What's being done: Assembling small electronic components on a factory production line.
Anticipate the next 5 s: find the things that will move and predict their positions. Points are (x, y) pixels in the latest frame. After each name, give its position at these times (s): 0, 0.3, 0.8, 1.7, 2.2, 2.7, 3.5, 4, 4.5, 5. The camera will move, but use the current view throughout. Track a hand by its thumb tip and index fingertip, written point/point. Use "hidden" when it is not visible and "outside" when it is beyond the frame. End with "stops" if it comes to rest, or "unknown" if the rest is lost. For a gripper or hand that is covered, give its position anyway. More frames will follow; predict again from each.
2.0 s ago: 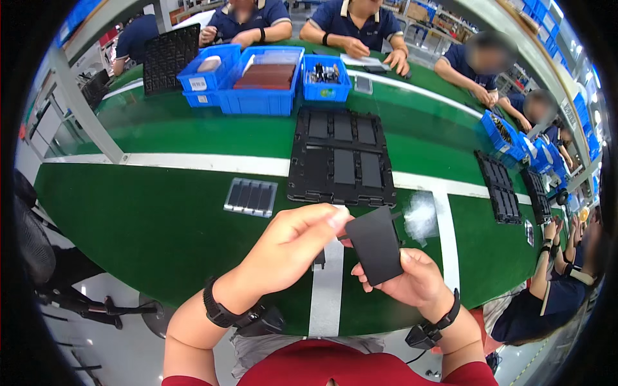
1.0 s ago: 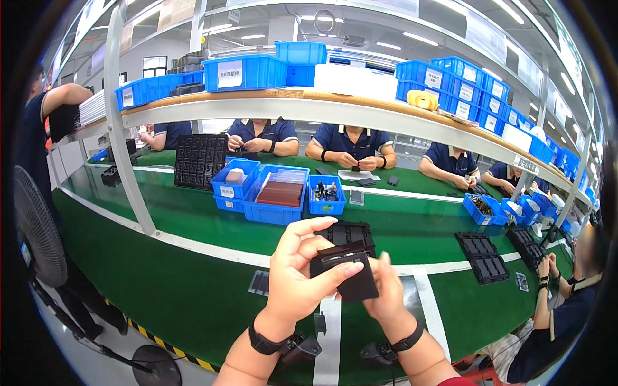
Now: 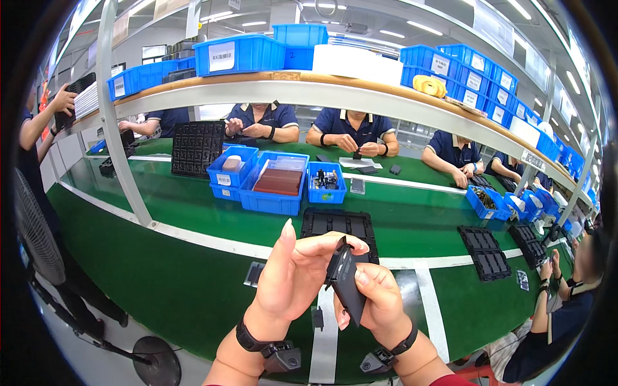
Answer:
black rectangular phone battery: (347, 284) (332, 290) (348, 265) (349, 253) (362, 259) (374, 265) (354, 275) (350, 263) (343, 269) (347, 279)
left hand: (267, 219)/(352, 248) (260, 220)/(358, 252) (355, 281)/(378, 260) (350, 270)/(328, 210) (349, 278)/(340, 219) (378, 283)/(364, 226) (352, 304)/(376, 240) (335, 265)/(368, 239) (335, 264)/(354, 230) (335, 276)/(351, 240)
right hand: (363, 270)/(341, 288) (352, 281)/(326, 295) (356, 271)/(344, 263) (372, 286)/(382, 268) (379, 279)/(384, 276) (366, 294)/(383, 284) (382, 281)/(401, 231) (352, 272)/(347, 261) (351, 274)/(347, 280) (350, 281)/(350, 286)

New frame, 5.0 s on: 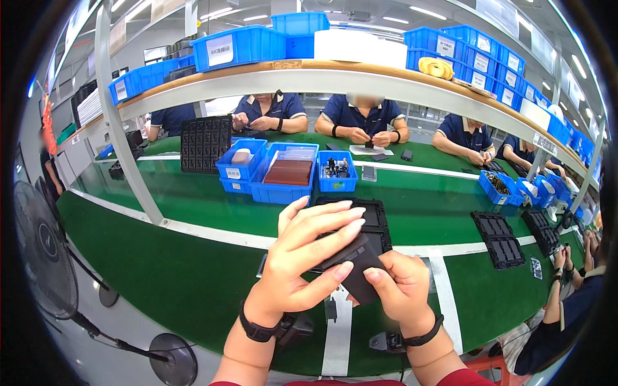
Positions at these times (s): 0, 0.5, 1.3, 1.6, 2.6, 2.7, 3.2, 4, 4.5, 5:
black rectangular phone battery: (359, 269) (363, 273) (341, 274) (344, 262) (351, 287) (348, 292) (362, 300) (352, 237) (329, 241) (329, 244)
small black adhesive tape strip: (330, 309) (330, 309) (330, 309) (330, 309) (330, 309) (330, 309) (330, 309) (330, 309) (323, 300) (320, 287)
left hand: (346, 267)/(361, 229) (360, 270)/(358, 231) (342, 269)/(340, 241) (342, 272)/(342, 213) (323, 254)/(371, 255) (329, 270)/(365, 246) (358, 297)/(333, 267) (340, 319)/(333, 285) (335, 310)/(331, 284) (330, 300)/(324, 275)
right hand: (362, 272)/(362, 277) (365, 267)/(362, 278) (356, 288)/(351, 277) (351, 282)/(351, 275) (356, 297)/(357, 291) (356, 301)/(356, 295) (364, 312)/(363, 308) (357, 237)/(356, 244) (334, 245)/(340, 249) (345, 259)/(344, 261)

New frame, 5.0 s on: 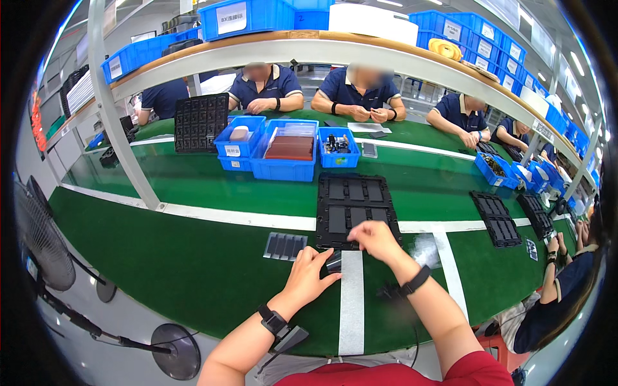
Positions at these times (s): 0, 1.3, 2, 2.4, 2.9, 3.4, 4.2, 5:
black rectangular phone battery: (358, 216) (358, 216) (358, 216) (359, 215) (366, 263) (368, 260) (368, 259) (360, 265)
small black adhesive tape strip: (334, 262) (353, 272) (358, 296) (358, 296) (358, 296) (358, 296) hidden hidden
left hand: (339, 277)/(331, 251) (338, 270)/(334, 273) (343, 287)/(337, 275) (340, 271)/(336, 268) (362, 241)/(382, 233) (343, 249)/(373, 244) (358, 271)/(359, 238) (356, 279)/(367, 253)
right hand: (351, 235)/(350, 237) (385, 271)/(387, 271) (360, 234)/(366, 221) (363, 221)/(358, 207) (378, 276)/(380, 250) (366, 280)/(390, 241) (369, 289)/(388, 244) (366, 294)/(373, 255)

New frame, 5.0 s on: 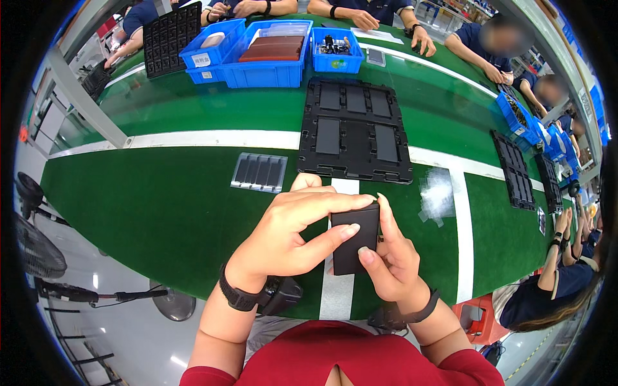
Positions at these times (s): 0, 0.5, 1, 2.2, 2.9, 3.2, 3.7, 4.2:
black rectangular phone battery: (354, 239) (356, 247) (368, 247) (377, 245) (370, 257) stops
left hand: (349, 235)/(368, 198) (349, 242)/(376, 203) (359, 244)/(384, 201) (335, 267)/(345, 234) (331, 273)/(343, 240) (330, 273)/(344, 239) unknown
right hand: (361, 252)/(376, 197) (366, 256)/(396, 192) (373, 259)/(403, 197) (388, 269)/(378, 249) (386, 273)/(375, 259) stops

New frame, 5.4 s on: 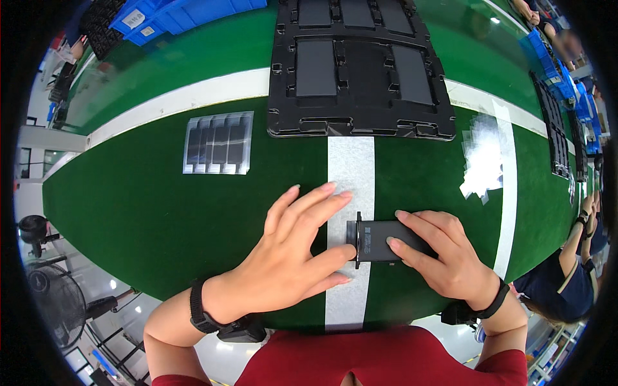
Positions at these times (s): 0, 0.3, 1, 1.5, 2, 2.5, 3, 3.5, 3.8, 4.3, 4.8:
black rectangular phone battery: (392, 241) (392, 235) (533, 245) outside hidden outside hidden hidden hidden hidden hidden
small black adhesive tape strip: (354, 238) (353, 233) (562, 190) hidden hidden hidden hidden hidden hidden hidden hidden
left hand: (342, 281)/(344, 258) (322, 218)/(315, 218) (465, 153)/(455, 137) unknown
right hand: (414, 261)/(398, 238) (416, 255)/(397, 235) (540, 282)/(504, 244) (505, 348)/outside outside unknown

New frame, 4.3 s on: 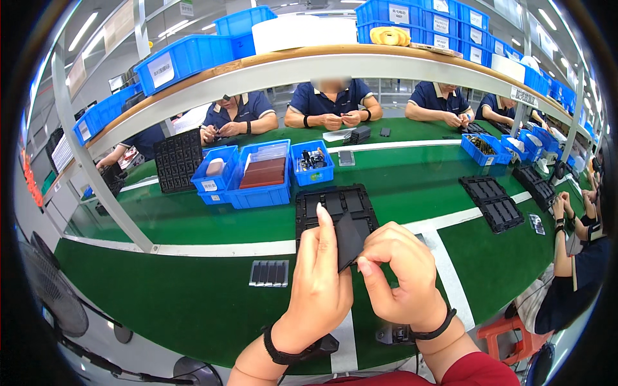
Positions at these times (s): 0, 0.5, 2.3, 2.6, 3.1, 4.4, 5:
black rectangular phone battery: (348, 241) (356, 253) (330, 258) (332, 265) (323, 265) (341, 259) (329, 269)
small black adhesive tape strip: hidden hidden (319, 226) (317, 238) (304, 236) (328, 228) (318, 237)
left hand: (339, 259)/(321, 205) (355, 269)/(344, 209) (317, 258)/(340, 222) (311, 251)/(341, 228) (310, 263)/(323, 216) (320, 274)/(285, 236) (336, 299)/(313, 230)
right hand: (360, 260)/(367, 258) (356, 278)/(369, 268) (336, 273)/(331, 261) (336, 275)/(337, 274) (334, 274)/(337, 274) (348, 267)/(347, 275) (337, 280)/(339, 288)

